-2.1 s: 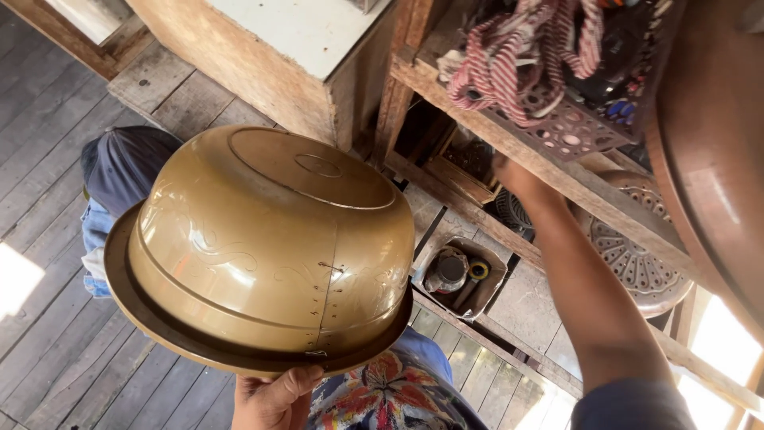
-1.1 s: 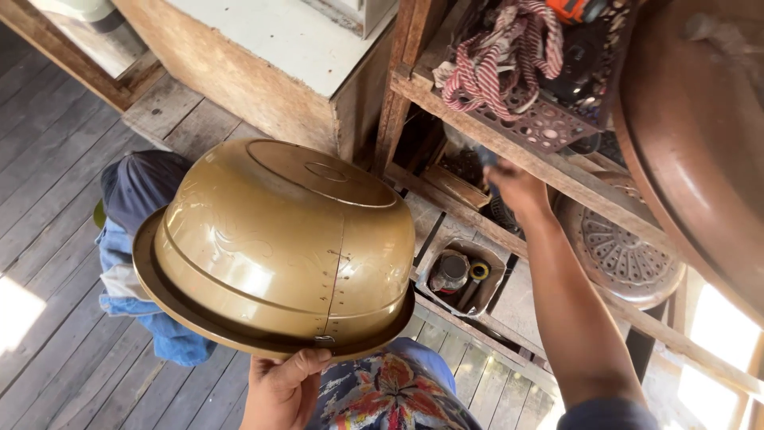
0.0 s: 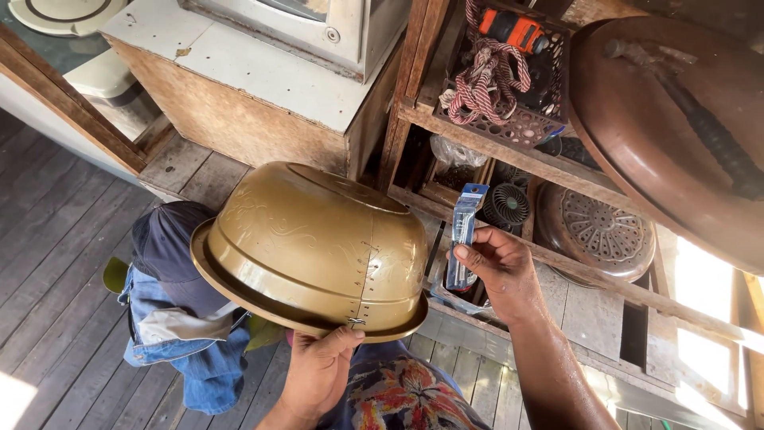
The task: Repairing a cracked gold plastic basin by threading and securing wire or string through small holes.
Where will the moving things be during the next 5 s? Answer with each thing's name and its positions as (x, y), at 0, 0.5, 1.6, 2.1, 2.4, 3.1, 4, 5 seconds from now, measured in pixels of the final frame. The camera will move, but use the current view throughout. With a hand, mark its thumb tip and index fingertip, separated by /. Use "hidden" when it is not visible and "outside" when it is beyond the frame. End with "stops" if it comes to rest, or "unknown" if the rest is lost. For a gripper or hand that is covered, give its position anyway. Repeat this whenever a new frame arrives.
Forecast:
gold plastic basin: (314, 251) (311, 250) (301, 250) (306, 247) (305, 248) (302, 255) (305, 253) (295, 263)
blue drill bit packet: (463, 235) (457, 239) (364, 306) (363, 308) (364, 308) (420, 298) (474, 214) hidden
crumpled clear plastic bag: (457, 150) (457, 150) (457, 150) (457, 150) (457, 150) (457, 150) (457, 150) (440, 163)
left hand: (356, 335)/(345, 303) (357, 335)/(348, 301) (349, 297)/(342, 281) (344, 302)/(341, 292) (341, 301)/(342, 293) (330, 311)/(321, 287) (333, 313)/(317, 289) (327, 317)/(315, 295)
right hand: (461, 249)/(460, 246) (451, 254)/(456, 250) (387, 326)/(386, 310) (388, 314)/(391, 306) (389, 310)/(389, 303) (434, 312)/(428, 293) (478, 216)/(482, 222) (452, 177)/(447, 150)

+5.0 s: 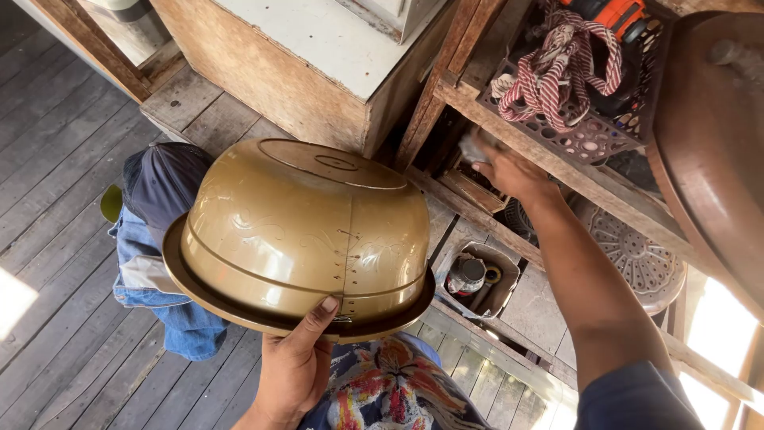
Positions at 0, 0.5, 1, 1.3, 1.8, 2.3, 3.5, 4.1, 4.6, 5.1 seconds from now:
crumpled clear plastic bag: (475, 148) (490, 165) (485, 170) (485, 172) hidden hidden (496, 182) stops
left hand: (329, 305)/(320, 276) (320, 306)/(311, 275) (318, 306)/(307, 276) (320, 310)/(311, 281) (320, 317)/(312, 285) (320, 316)/(314, 285) (323, 312)/(314, 281) stops
right hand: (484, 166)/(485, 135) (498, 185)/(503, 175) (500, 185)/(495, 179) (492, 171)/(494, 170) (466, 173)/(469, 160) (470, 174)/(467, 160) (493, 175)/(487, 167) (493, 178)/(471, 166) (505, 161)/(492, 145) (486, 163)/(492, 147)

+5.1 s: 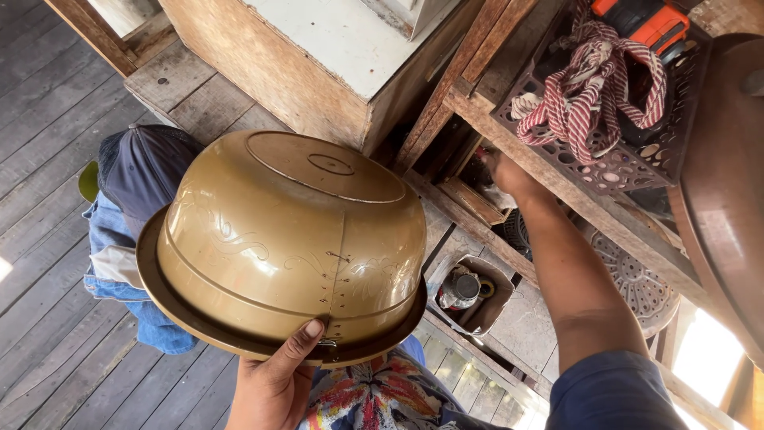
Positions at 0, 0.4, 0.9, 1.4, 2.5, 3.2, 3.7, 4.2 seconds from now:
gold plastic basin: (288, 247) (288, 249) (290, 245) (287, 237) (276, 244) (296, 232) (322, 243) (322, 322)
crumpled clear plastic bag: (497, 193) (495, 191) (494, 188) (492, 185) (475, 187) (504, 183) stops
left hand: (312, 329)/(297, 290) (310, 327)/(301, 290) (315, 324)/(309, 287) (304, 309)/(309, 278) (285, 323)/(294, 294) (297, 305)/(302, 280) (321, 298)/(348, 285) (299, 263)/(363, 257)
right hand: (491, 175)/(498, 158) (495, 167)/(496, 161) (496, 165)/(494, 152) (514, 158)/(520, 148) (490, 189)/(495, 189) (514, 191)/(516, 187) (456, 314)/(458, 300) (424, 316)/(428, 312)

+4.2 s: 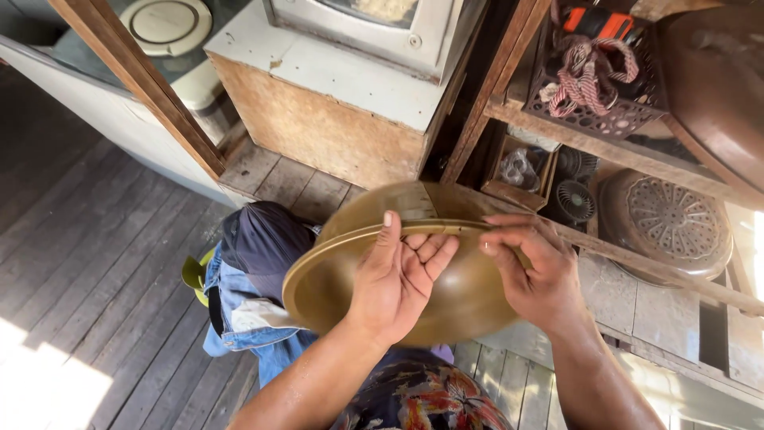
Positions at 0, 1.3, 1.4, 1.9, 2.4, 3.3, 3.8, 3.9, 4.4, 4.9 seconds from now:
gold plastic basin: (408, 265) (413, 287) (413, 286) (405, 295) (396, 249) (424, 228) (426, 229) (424, 226) (441, 228) (447, 231)
left hand: (385, 215)/(429, 206) (406, 245)/(404, 225) (406, 247)/(405, 223) (402, 250)/(407, 237) (344, 261)/(341, 236) (411, 273)/(408, 245) (415, 279)/(411, 249) (420, 284)/(413, 248) (455, 316)/(427, 254) (461, 324)/(429, 252)
right hand: (486, 247)/(489, 240) (455, 229)/(457, 221) (454, 228)/(457, 219) (451, 238)/(456, 225) (497, 282)/(493, 266) (441, 259)/(444, 250) (438, 248)/(440, 243) (441, 256)/(443, 248) (509, 269)/(513, 263) (533, 269)/(539, 260)

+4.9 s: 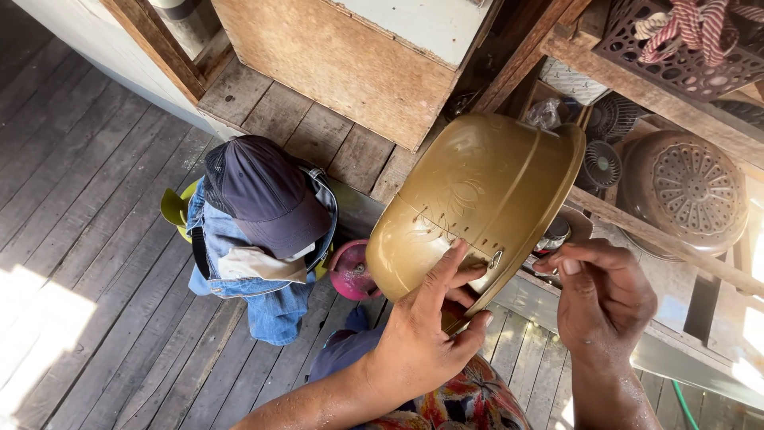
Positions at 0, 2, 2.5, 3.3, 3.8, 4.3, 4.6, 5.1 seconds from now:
gold plastic basin: (475, 215) (462, 225) (462, 247) (449, 248) (465, 298) (455, 308) (431, 310) (402, 313)
short bent metal wire: hidden hidden hidden hidden hidden outside (629, 417) (561, 375)
right hand: (568, 262)/(576, 252) (475, 316)/(491, 304) (466, 338)/(482, 326) outside/(677, 429) outside outside outside outside

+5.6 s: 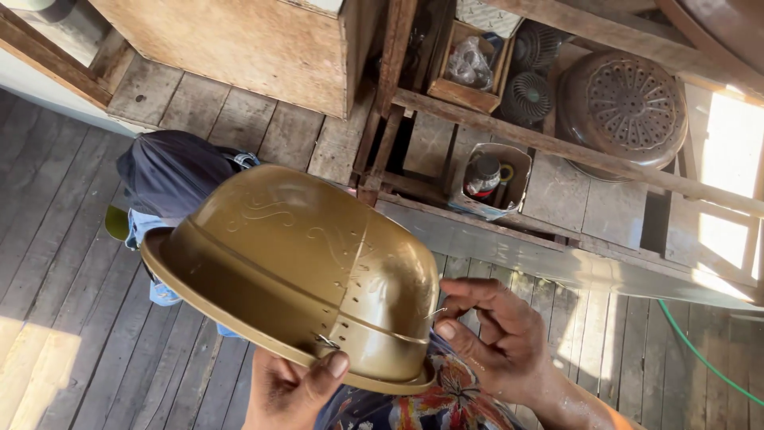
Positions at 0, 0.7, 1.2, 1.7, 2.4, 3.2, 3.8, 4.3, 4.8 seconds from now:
gold plastic basin: (298, 281) (302, 225) (330, 265) (362, 312) outside outside outside outside outside
short bent metal wire: (437, 313) (428, 316) (453, 343) (469, 379) outside outside outside outside outside
right hand: (447, 332)/(447, 303) (441, 319)/(438, 303) (463, 338)/(457, 329) (478, 379)/(474, 372) outside outside outside outside outside

